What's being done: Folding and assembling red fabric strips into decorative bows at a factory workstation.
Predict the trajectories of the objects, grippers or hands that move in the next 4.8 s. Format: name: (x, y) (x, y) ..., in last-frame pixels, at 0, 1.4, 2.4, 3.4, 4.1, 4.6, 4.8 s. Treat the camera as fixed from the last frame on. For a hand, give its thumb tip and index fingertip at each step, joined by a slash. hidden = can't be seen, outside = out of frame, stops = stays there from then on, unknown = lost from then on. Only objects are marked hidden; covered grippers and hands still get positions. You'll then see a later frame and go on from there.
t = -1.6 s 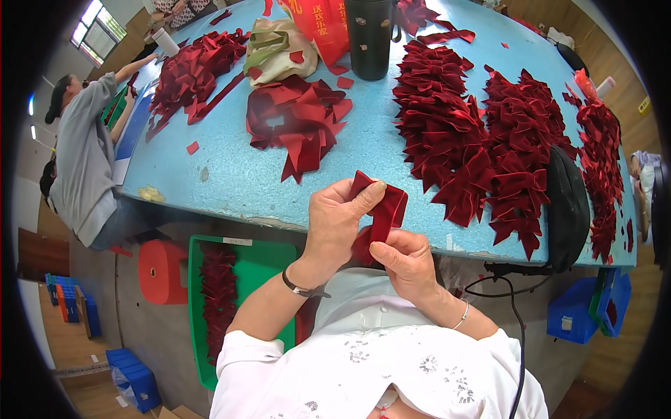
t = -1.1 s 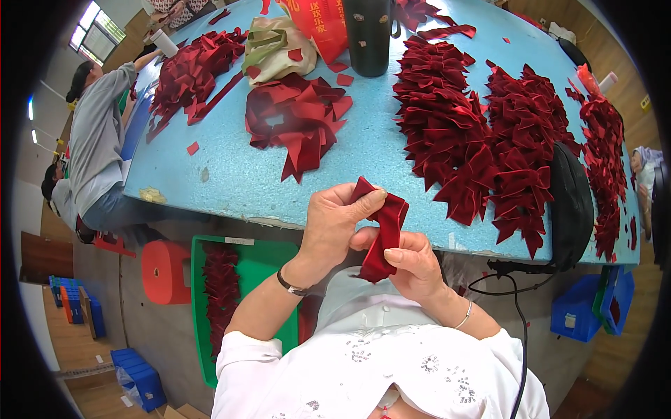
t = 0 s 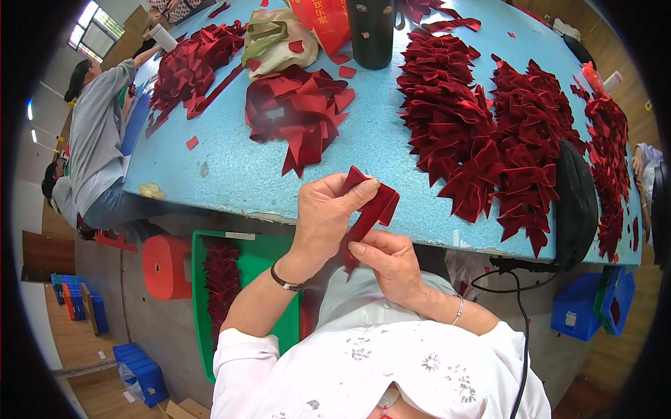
red velvet ribbon: (375, 204) (365, 196) (341, 269) (303, 296) (315, 287) (332, 256) (336, 243)
left hand: (374, 182)/(374, 186) (355, 170)/(358, 177) (329, 269)/(330, 258) (298, 301)/(299, 284) (309, 289)/(309, 273) (323, 256)/(324, 241) (331, 246)/(329, 226)
right hand: (355, 249)/(350, 252) (349, 228)/(340, 229) (361, 249)/(363, 244) (347, 277)/(332, 256) (343, 273)/(340, 264) (356, 249)/(353, 242) (361, 238)/(357, 231)

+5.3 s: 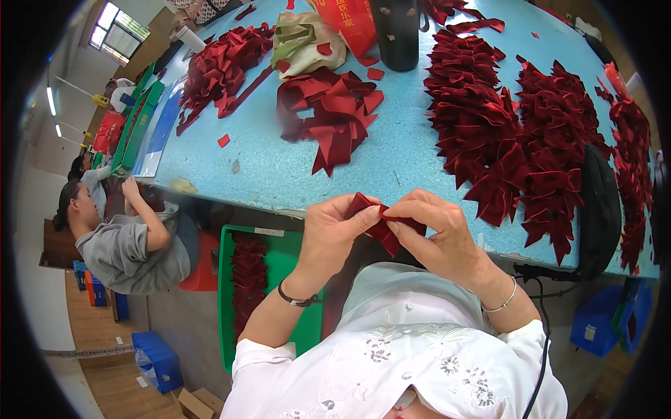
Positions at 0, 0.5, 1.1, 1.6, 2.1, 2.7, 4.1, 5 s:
red velvet ribbon: (382, 221) (380, 215) (386, 187) (378, 148) (368, 127) (369, 129) (435, 219) (435, 219)
left hand: (377, 213)/(379, 202) (378, 223)/(379, 203) (369, 178)/(364, 167) (354, 138)/(348, 130) (349, 116)/(342, 108) (347, 115)/(340, 108) (430, 203)/(427, 183) (430, 196)/(427, 189)
right hand: (397, 224)/(392, 215) (403, 233)/(394, 217) (401, 229)/(401, 203) (414, 241)/(411, 233) (446, 207)/(423, 195) (425, 239)/(413, 237) (446, 220)/(444, 203) (439, 214)/(435, 202)

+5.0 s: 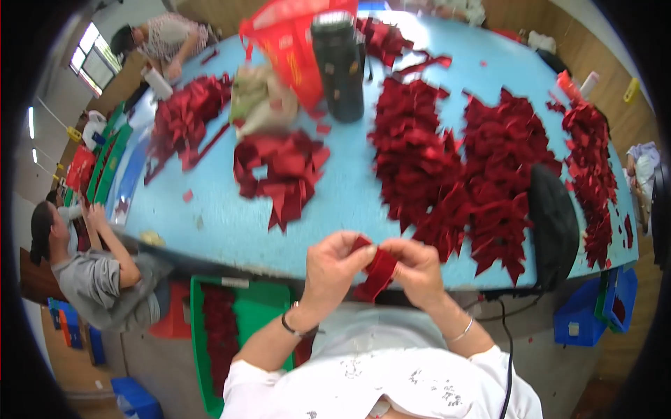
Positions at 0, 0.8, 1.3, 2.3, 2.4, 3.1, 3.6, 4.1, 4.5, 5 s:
red velvet ribbon: (379, 267) (390, 247) (407, 223) (393, 242) (393, 242) (390, 243) (392, 244) (396, 237) (384, 252) (377, 248)
left hand: (371, 248)/(369, 242) (379, 227)/(379, 226) (402, 257)/(401, 240) (386, 255)/(387, 254) (386, 256)/(387, 255) (370, 275)/(374, 268) (368, 283)/(371, 273) (352, 273)/(358, 264) (345, 293)/(349, 277) (347, 257)/(344, 242)
right hand: (382, 263)/(378, 252) (397, 241)/(389, 229) (414, 220)/(408, 205) (397, 238)/(394, 230) (397, 239)/(393, 231) (398, 237)/(389, 227) (398, 239)/(390, 229) (404, 232)/(396, 222) (394, 245)/(385, 238) (387, 249)/(378, 242)

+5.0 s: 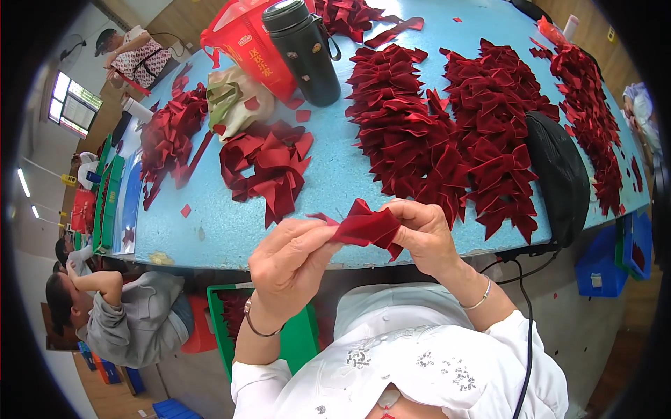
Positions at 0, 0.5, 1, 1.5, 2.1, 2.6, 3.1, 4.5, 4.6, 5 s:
red velvet ribbon: (370, 227) (379, 222) (374, 222) (380, 220) (378, 221) (378, 216) (374, 224) (389, 225) stops
left hand: (339, 243)/(331, 228) (361, 235)/(355, 219) (354, 231)/(348, 217) (368, 236)/(361, 217) (365, 232)/(359, 220) (370, 236)/(365, 225) (366, 237)/(358, 228) (379, 244)/(375, 229) (386, 251)/(382, 232) (387, 241)/(382, 225)
right hand: (383, 227)/(373, 221) (382, 232)/(374, 218) (379, 236)/(374, 221) (382, 227)/(375, 213) (383, 226)/(374, 219) (379, 226)/(375, 216) (378, 230)/(370, 225) (394, 231)/(388, 226) stops

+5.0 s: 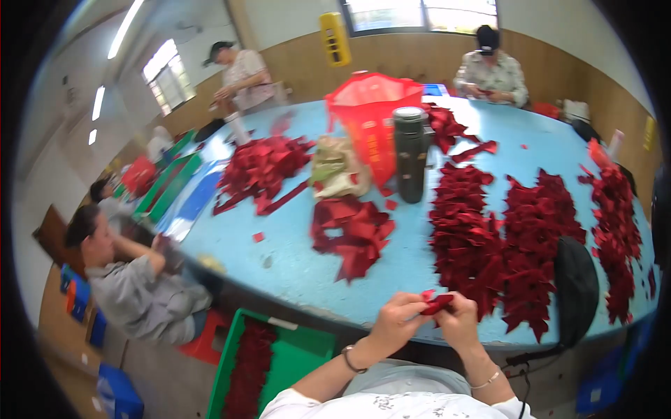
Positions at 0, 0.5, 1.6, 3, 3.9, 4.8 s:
left hand: (429, 318)/(430, 304) (429, 316)/(431, 300) (424, 315)/(425, 307) (436, 313)/(431, 314) (426, 300)/(421, 302) (433, 306)/(426, 290)
right hand: (435, 308)/(431, 304) (438, 307)/(431, 299) (432, 309)/(429, 304) (445, 316)/(436, 311) (446, 310)/(446, 308) (440, 310)/(438, 302)

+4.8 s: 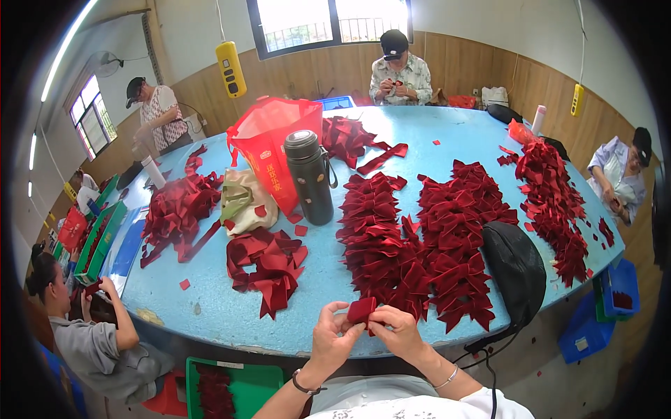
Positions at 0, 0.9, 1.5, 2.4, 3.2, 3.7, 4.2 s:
red velvet ribbon: (362, 310) (362, 315) (361, 318) (361, 330) (363, 327) (364, 329) (359, 316)
left hand: (363, 323)/(351, 308) (362, 331)/(345, 309) (361, 334)/(348, 314) (359, 343)/(332, 330) (362, 340)/(342, 326) (356, 335)/(337, 325) (348, 321)/(329, 312)
right hand: (372, 325)/(367, 317) (372, 326)/(371, 320) (368, 333)/(365, 325) (373, 343)/(370, 338) (374, 341)/(373, 337) (381, 336)/(378, 336) (375, 324)/(374, 319)

